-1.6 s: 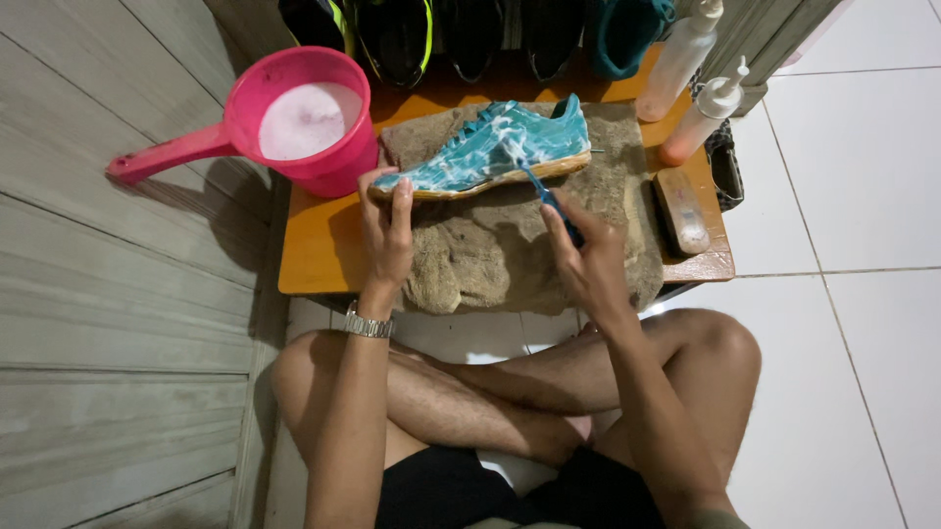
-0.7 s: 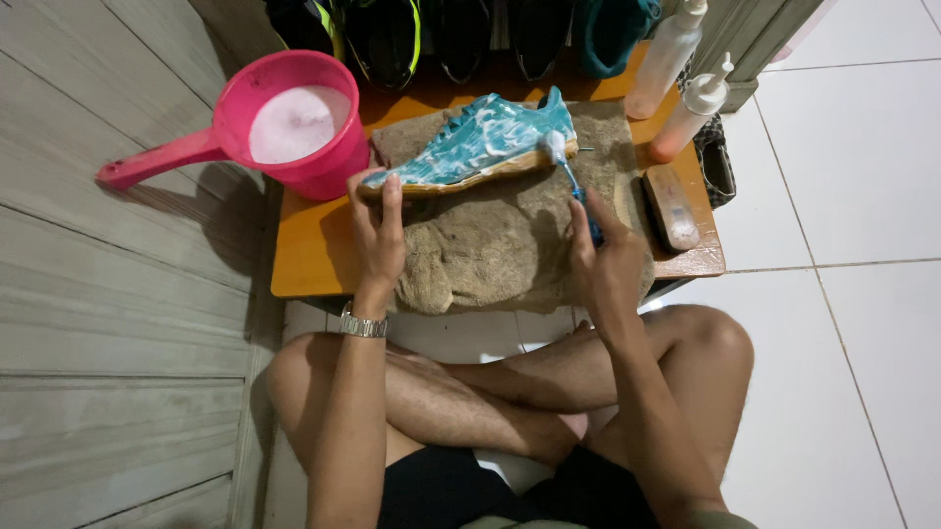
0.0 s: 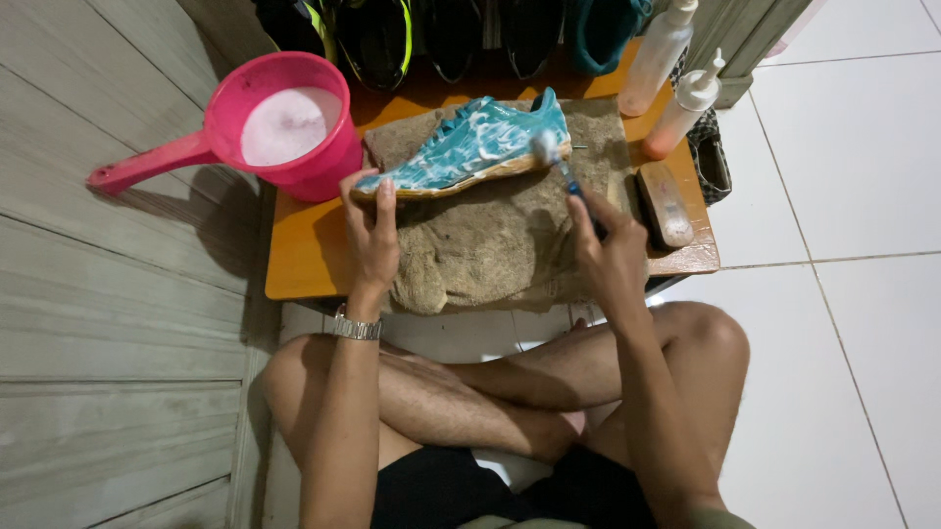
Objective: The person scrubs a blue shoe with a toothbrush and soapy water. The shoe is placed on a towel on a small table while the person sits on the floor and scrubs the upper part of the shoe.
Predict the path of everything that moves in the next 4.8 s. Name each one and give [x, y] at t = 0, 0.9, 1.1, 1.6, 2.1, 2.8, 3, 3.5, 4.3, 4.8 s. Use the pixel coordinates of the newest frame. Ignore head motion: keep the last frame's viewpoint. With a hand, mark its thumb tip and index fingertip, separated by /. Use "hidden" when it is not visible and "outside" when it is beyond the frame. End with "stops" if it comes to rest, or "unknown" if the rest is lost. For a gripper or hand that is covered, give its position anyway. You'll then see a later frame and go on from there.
turquoise sneaker with tan sole: [470, 148] [475, 155] [473, 153] [472, 148] [470, 145] [470, 147] [471, 151] [472, 162] [472, 177] [483, 187]
blue toothbrush: [570, 185] [573, 174] [591, 149] [596, 176] [583, 186] [523, 198] [533, 176] [519, 176] [451, 245] [430, 249]
left hand: [388, 183]/[378, 171] [387, 191]/[373, 175] [387, 190]/[372, 176] [389, 186]/[378, 175] [387, 183]/[381, 175] [390, 184]/[380, 175] [394, 189]/[383, 176] [408, 208]/[385, 183] [424, 236]/[386, 179] [429, 251]/[388, 184]
right hand: [563, 198]/[563, 186] [574, 191]/[574, 175] [591, 160]/[585, 145] [592, 187]/[596, 175] [593, 197]/[571, 205] [526, 217]/[519, 200] [534, 192]/[530, 175] [524, 193]/[522, 180] [455, 264]/[455, 255] [433, 265]/[441, 259]

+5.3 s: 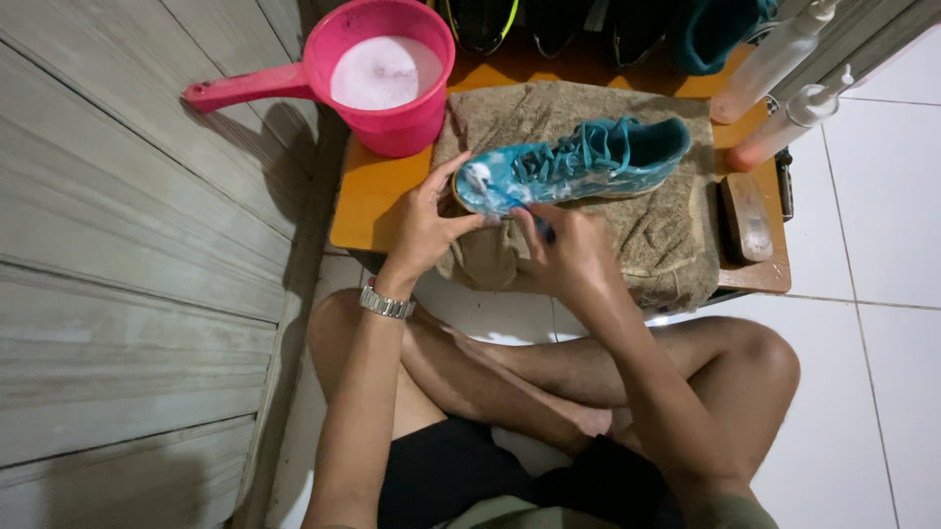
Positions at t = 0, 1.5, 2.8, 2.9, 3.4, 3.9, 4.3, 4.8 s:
turquoise sneaker with tan sole: [570, 166] [575, 144] [576, 136] stops
blue toothbrush: [516, 207] [564, 205] [573, 193] [586, 194] [620, 175] [663, 161] [620, 178] [665, 155]
left hand: [499, 222]/[477, 148] [508, 188]/[476, 152] [502, 169]/[474, 144] stops
right hand: [512, 215]/[516, 216] [575, 221]/[557, 237] [571, 219]/[573, 204] [586, 215]/[583, 197] [620, 192]/[624, 176] [657, 181]/[666, 160] [618, 194]/[614, 182] [657, 171]/[661, 156]

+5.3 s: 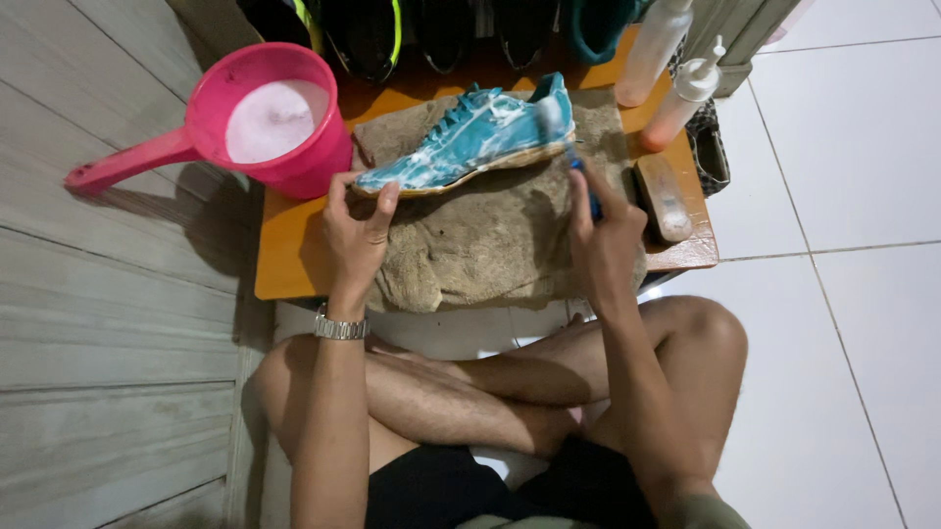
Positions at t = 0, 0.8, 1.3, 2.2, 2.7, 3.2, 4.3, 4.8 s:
blue toothbrush: [573, 160] [503, 191] [488, 191] [566, 176] [542, 177] [571, 166] [578, 145] [578, 160]
left hand: [398, 182]/[372, 174] [389, 170]/[371, 175] [394, 173]/[368, 175] [395, 172]/[371, 173] [401, 180]/[376, 167] [412, 189]/[354, 161] stops
right hand: [571, 176]/[571, 158] [503, 212]/[502, 191] [486, 211]/[484, 188] [560, 196]/[562, 179] [538, 197]/[541, 175] [571, 184]/[562, 167] [585, 163]/[575, 146] [582, 177]/[577, 163]

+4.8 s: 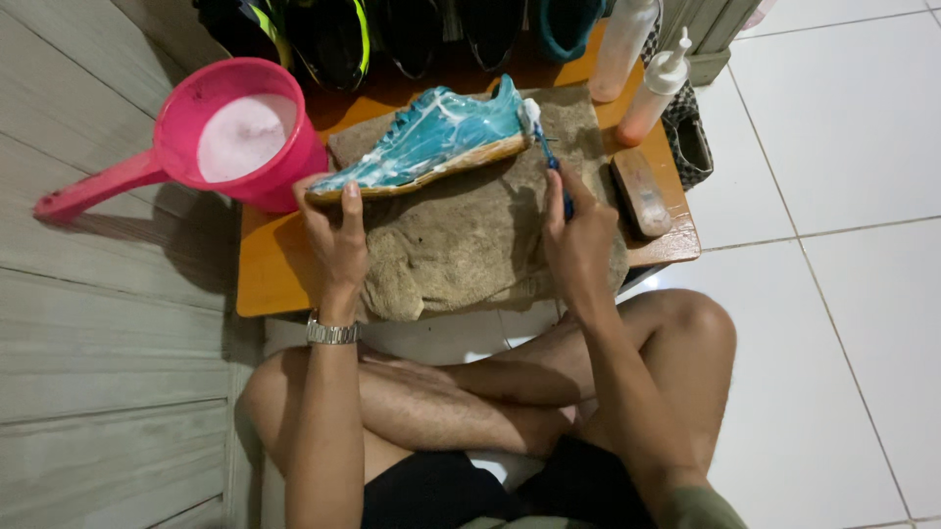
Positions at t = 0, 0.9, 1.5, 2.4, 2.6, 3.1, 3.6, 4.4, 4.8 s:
blue toothbrush: [550, 159] [520, 178] [502, 174] [467, 185] [470, 181] [436, 204] [419, 209] [530, 167] [464, 199]
left hand: [354, 185]/[332, 176] [351, 180]/[339, 172] [359, 193]/[342, 174] [364, 193]/[347, 176] [363, 191]/[348, 175] [363, 189]/[350, 171] [343, 190]/[344, 170] stops
right hand: [554, 176]/[549, 162] [523, 197]/[522, 182] [501, 195]/[500, 176] [470, 207]/[463, 188] [476, 199]/[470, 180] [438, 225]/[435, 205] [425, 230]/[423, 212] [524, 191]/[526, 165] [462, 217]/[460, 199]

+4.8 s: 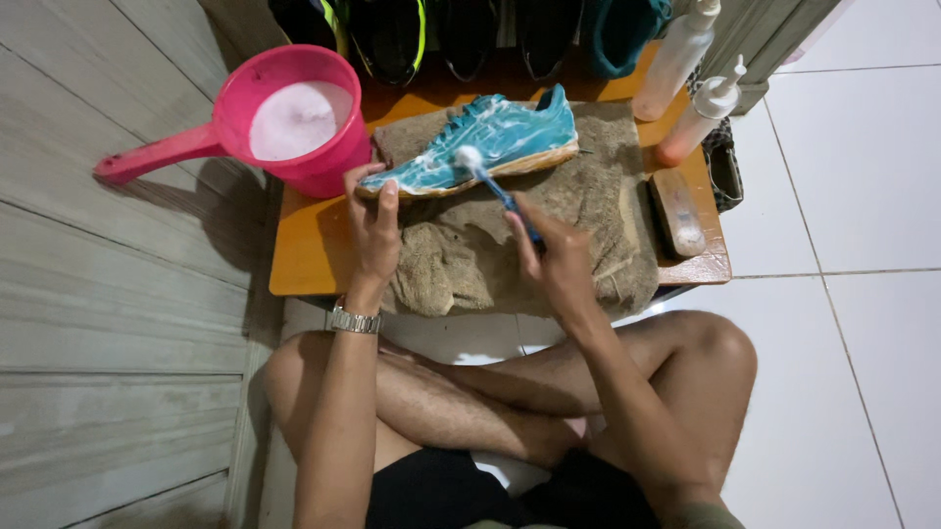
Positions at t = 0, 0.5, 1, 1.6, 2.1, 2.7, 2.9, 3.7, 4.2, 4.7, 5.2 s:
blue toothbrush: [506, 200] [502, 206] [532, 175] [526, 183] [561, 172] [565, 176] [574, 179] [584, 169] [577, 172] [549, 185] [533, 175]
left hand: [398, 183]/[385, 165] [421, 187]/[388, 165] [426, 189]/[392, 165] [421, 187]/[389, 166] [417, 188]/[385, 164] stops
right hand: [502, 217]/[501, 200] [502, 217]/[497, 200] [529, 198]/[532, 175] [529, 204]/[526, 183] [562, 188]/[562, 171] [569, 191]/[556, 186] [586, 194]/[568, 199] [585, 187]/[581, 169] [576, 189]/[571, 177] [548, 205]/[546, 189] [531, 193]/[533, 172]

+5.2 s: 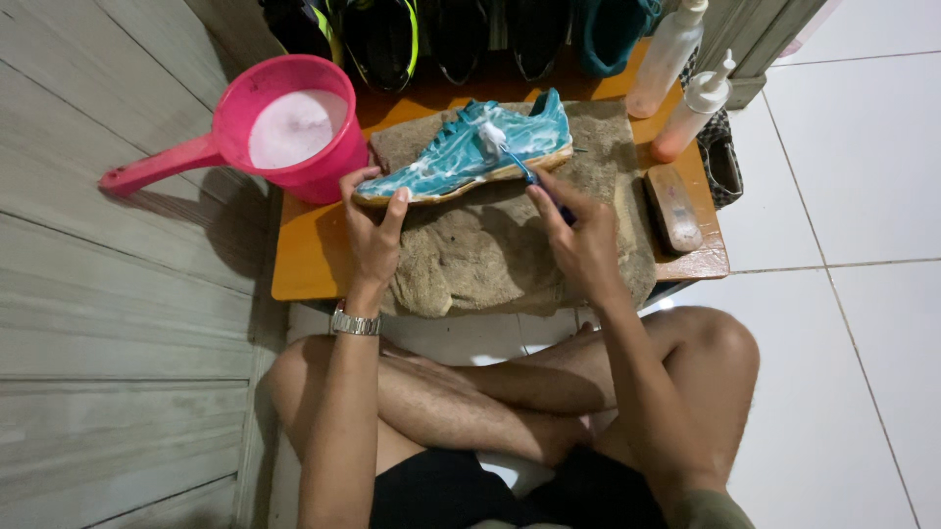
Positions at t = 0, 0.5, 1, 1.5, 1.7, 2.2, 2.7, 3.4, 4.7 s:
blue toothbrush: [528, 173] [526, 183] [546, 189] [539, 189] [528, 193] [443, 212] [515, 196] [601, 170] [578, 173]
left hand: [409, 190]/[380, 167] [409, 188]/[380, 168] [406, 169]/[381, 163] [406, 168]/[382, 165] [396, 171]/[377, 169] [384, 179]/[381, 180] [372, 180]/[378, 175] [409, 169]/[377, 167] [410, 187]/[377, 170]
right hand: [526, 192]/[528, 171] [525, 201]/[528, 180] [546, 207]/[547, 193] [533, 211]/[540, 189] [527, 215]/[529, 201] [445, 231]/[443, 212] [519, 218]/[522, 198] [609, 181]/[598, 171] [571, 189]/[569, 175]

